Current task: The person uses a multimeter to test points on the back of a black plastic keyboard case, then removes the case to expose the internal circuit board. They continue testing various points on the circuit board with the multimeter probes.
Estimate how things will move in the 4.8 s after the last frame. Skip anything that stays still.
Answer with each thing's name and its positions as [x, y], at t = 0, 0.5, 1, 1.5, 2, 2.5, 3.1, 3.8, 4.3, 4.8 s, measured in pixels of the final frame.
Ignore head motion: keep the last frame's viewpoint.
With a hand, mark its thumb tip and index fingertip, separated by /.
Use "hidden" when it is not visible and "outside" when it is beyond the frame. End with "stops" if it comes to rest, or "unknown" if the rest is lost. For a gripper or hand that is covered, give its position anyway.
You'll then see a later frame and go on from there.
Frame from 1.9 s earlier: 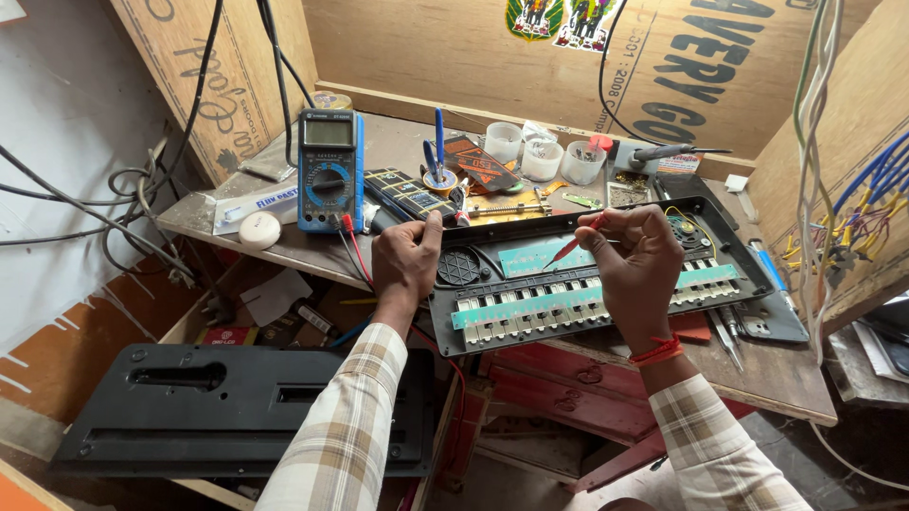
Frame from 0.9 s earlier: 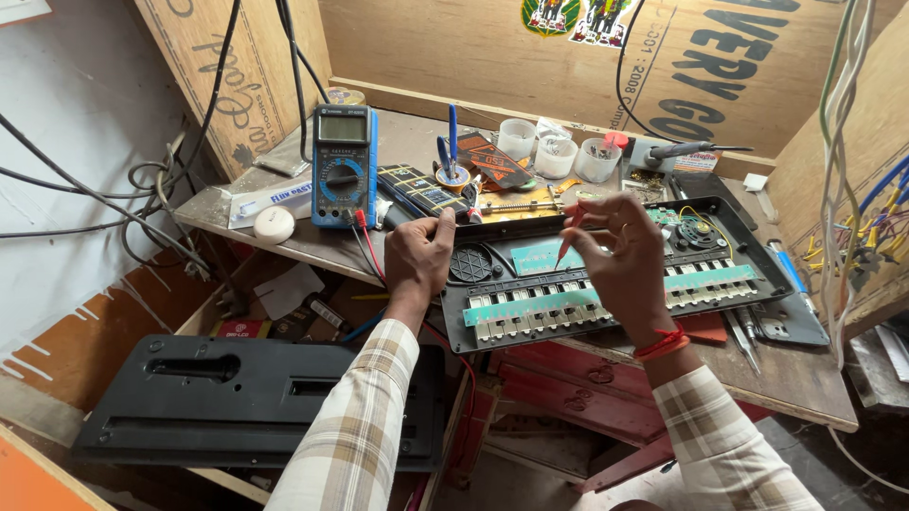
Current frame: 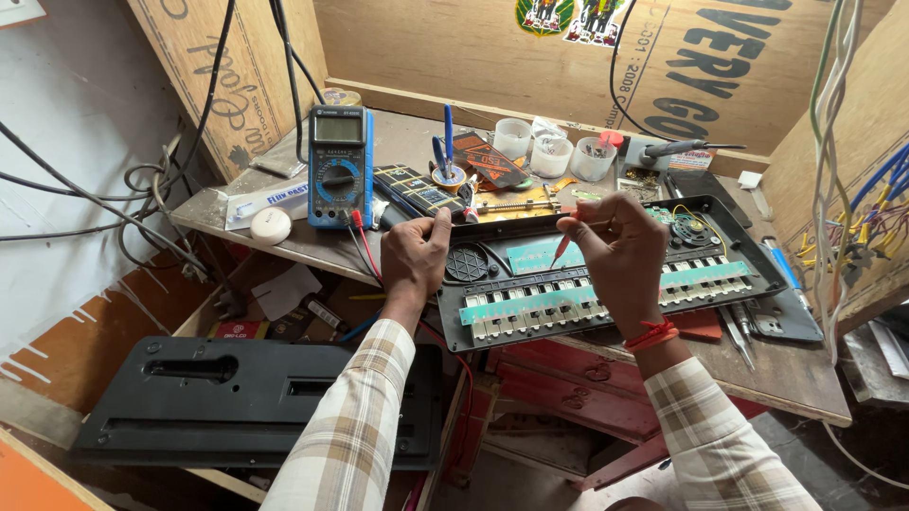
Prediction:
red multimeter probe: [567, 238] [563, 239] [556, 240] [567, 236] [567, 232] [548, 239] [536, 242] stops
right hand: [568, 221]/[581, 214] [576, 222]/[586, 215] [559, 219]/[562, 208] [574, 217]/[584, 200] [569, 220]/[585, 188] [550, 234]/[568, 213] [537, 239]/[553, 217] [532, 238]/[544, 217] [522, 230]/[532, 220] [521, 229]/[534, 219]

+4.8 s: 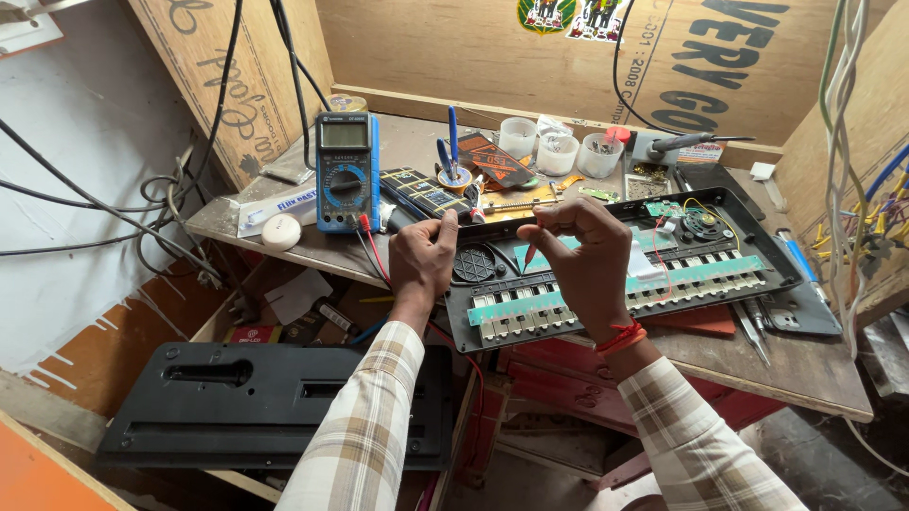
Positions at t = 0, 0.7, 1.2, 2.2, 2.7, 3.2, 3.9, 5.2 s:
red multimeter probe: [534, 243] [534, 241] [539, 241] [540, 243] [540, 242] [537, 242] [549, 204] [496, 367]
right hand: [526, 229]/[538, 219] [537, 230]/[532, 215] [547, 233]/[539, 210] [530, 238]/[539, 220] [542, 231]/[535, 218] [543, 235]/[537, 218] [538, 212]/[535, 197] [471, 389]/[472, 386]

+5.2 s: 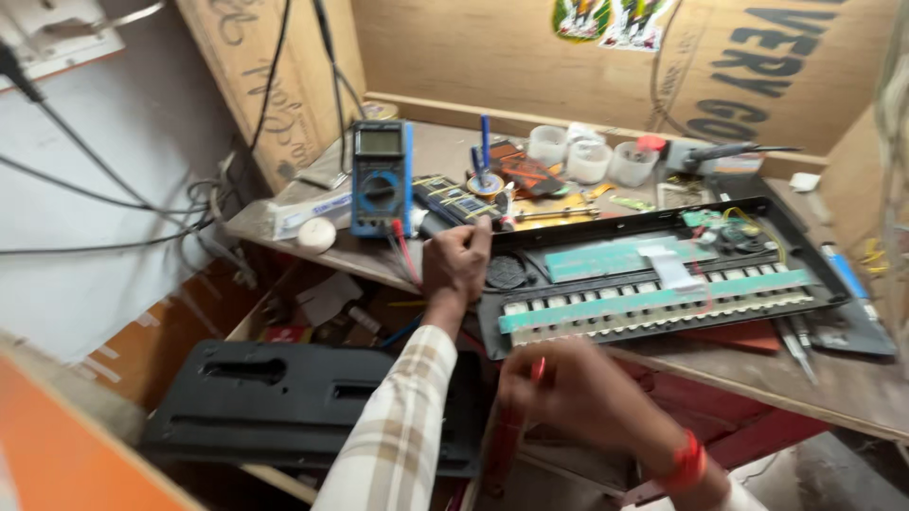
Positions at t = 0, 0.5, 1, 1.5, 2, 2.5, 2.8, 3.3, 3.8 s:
red multimeter probe: [537, 370] [515, 416] [489, 471] [729, 244] [676, 241] [669, 243] [665, 247] [667, 238] [661, 238]
left hand: [484, 215]/[479, 245] [484, 228]/[484, 266] [480, 227]/[481, 271] [492, 220]/[487, 255] [508, 211]/[506, 253] [510, 210]/[506, 252] [509, 213]/[504, 255] [515, 206]/[509, 246] [514, 204]/[509, 243]
right hand: [512, 391]/[512, 388] outside [504, 494]/[477, 465] [738, 228]/[783, 192] [686, 218]/[718, 205] [679, 222]/[710, 207] [672, 229]/[705, 217] [678, 220]/[709, 214] [673, 221]/[704, 208]

